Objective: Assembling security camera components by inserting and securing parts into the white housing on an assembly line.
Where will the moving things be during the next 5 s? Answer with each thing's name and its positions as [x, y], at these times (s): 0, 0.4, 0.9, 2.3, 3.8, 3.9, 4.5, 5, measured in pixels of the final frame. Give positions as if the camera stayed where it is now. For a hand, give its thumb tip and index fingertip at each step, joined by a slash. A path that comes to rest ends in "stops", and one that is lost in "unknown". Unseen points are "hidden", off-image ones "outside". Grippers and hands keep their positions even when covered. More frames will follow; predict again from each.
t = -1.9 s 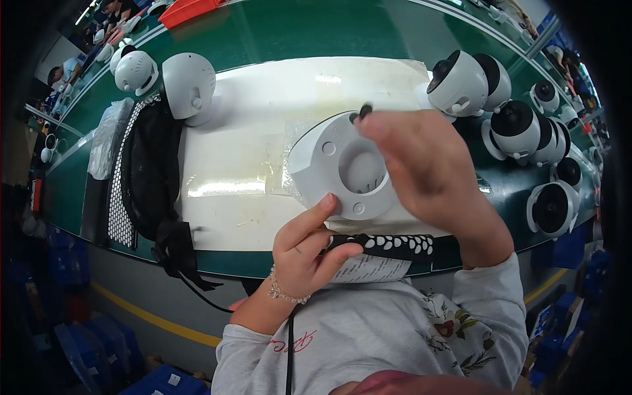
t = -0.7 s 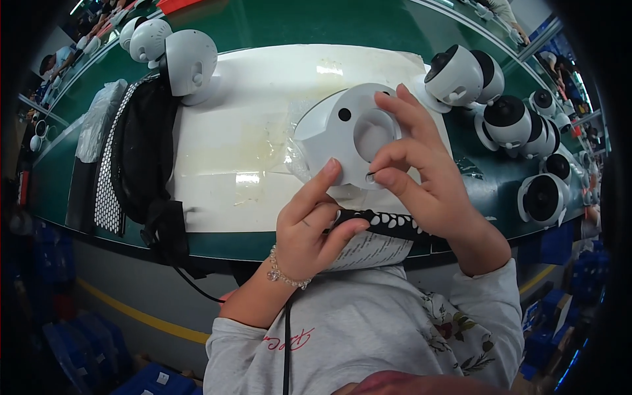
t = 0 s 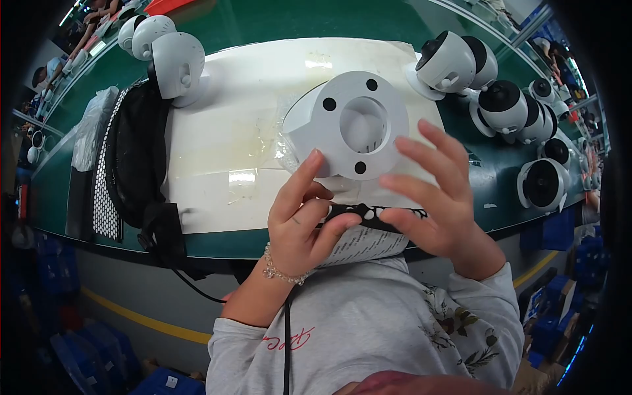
black adhesive pad sheet: [367, 228] [377, 234] [377, 226] [307, 233] [340, 234] [344, 234] stops
left hand: [359, 215]/[327, 207] [362, 226]/[329, 218] [357, 217]/[331, 211] [284, 241]/[272, 227] [309, 242]/[284, 230] [311, 245]/[288, 232] [321, 232]/[305, 236] [315, 234]/[304, 239]
right hand: [383, 215]/[384, 183] [411, 164]/[412, 156] [416, 167]/[409, 150] [251, 54]/[252, 47] [366, 240]/[373, 205] [369, 236]/[378, 210] [358, 242]/[362, 221] [369, 236]/[388, 223]

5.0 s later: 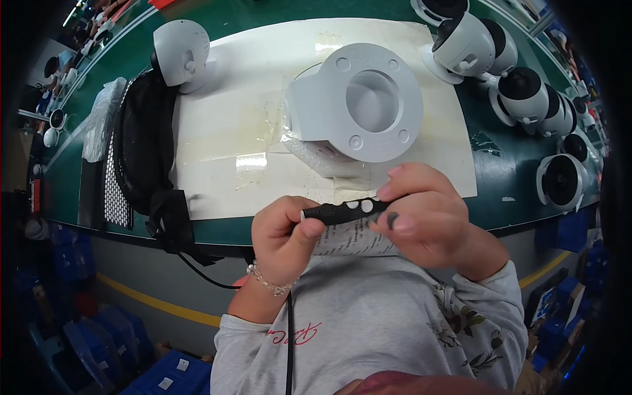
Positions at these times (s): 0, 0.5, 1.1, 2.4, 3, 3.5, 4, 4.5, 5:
black adhesive pad sheet: [354, 219] [369, 223] [381, 209] [372, 207] [377, 208] [374, 219] [372, 213] [373, 203] [371, 224]
small black rubber pad: hidden hidden [427, 93] [346, 70] stops
small black rubber pad: hidden hidden hidden [361, 149] [348, 150] stops
left hand: [320, 222]/[310, 227] [355, 242]/[319, 229] [358, 208]/[329, 189] [359, 198]/[332, 184] [359, 198]/[325, 197] [356, 219]/[319, 217] [355, 208]/[321, 211] [352, 189]/[326, 190] [328, 239]/[299, 217]
right hand: [377, 226]/[396, 215] [397, 185]/[417, 118] [417, 109]/[418, 62] [373, 150]/[369, 145] [405, 212]/[413, 158] [384, 234]/[391, 191] [404, 193]/[412, 187] [408, 162]/[413, 143] [362, 80]/[362, 60]

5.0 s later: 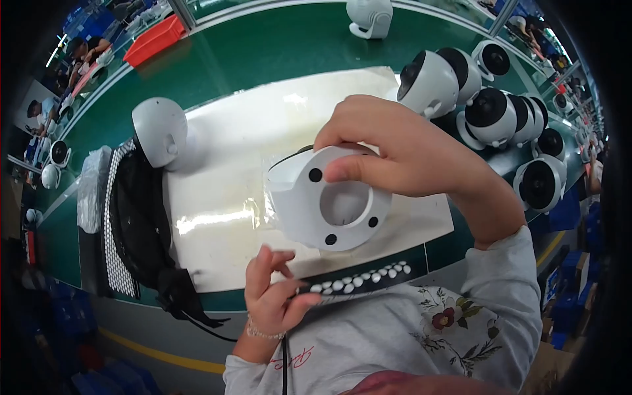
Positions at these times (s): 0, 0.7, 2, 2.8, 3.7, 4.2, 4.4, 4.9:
white round camera unit: [331, 197] [433, 54] stops
white round camera unit: [369, 16] [369, 16] [408, 15] [328, 205] stops
black adhesive pad sheet: [355, 281] [330, 287] [328, 281] [328, 281] [346, 291] [345, 298] [335, 296] [330, 300]
left hand: [321, 301]/[294, 283] [295, 301]/[278, 292] [282, 286]/[267, 286] [282, 281]/[273, 286] [336, 298]/[323, 290] [320, 301]/[309, 303] [315, 296]/[303, 300] [300, 300]/[285, 304]
right hand: [331, 176]/[330, 151] [307, 57]/[311, 60] [389, 17]/[404, 14] [372, 206]/[360, 140] [362, 297]/[344, 277] [368, 294]/[363, 283] [361, 294]/[355, 299] [371, 288]/[371, 268]

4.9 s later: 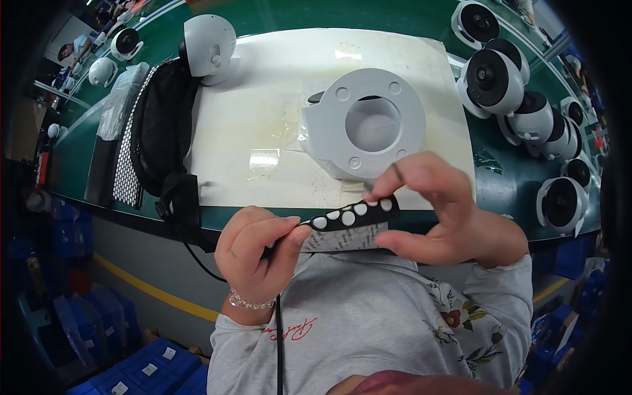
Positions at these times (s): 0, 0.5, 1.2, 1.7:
black adhesive pad sheet: [346, 223] [344, 221] [364, 214] [378, 220]
small black rubber pad: hidden [398, 203] [416, 48] [423, 68]
small black rubber pad: [368, 185] [384, 175] [436, 22] [456, 71]
left hand: [309, 223]/[293, 221] [309, 225]/[296, 223] [345, 205]/[330, 193] [359, 213]/[348, 200]
right hand: [391, 226]/[407, 174] [384, 207]/[402, 196] [416, 103]/[444, 22] [432, 106]/[448, 55]

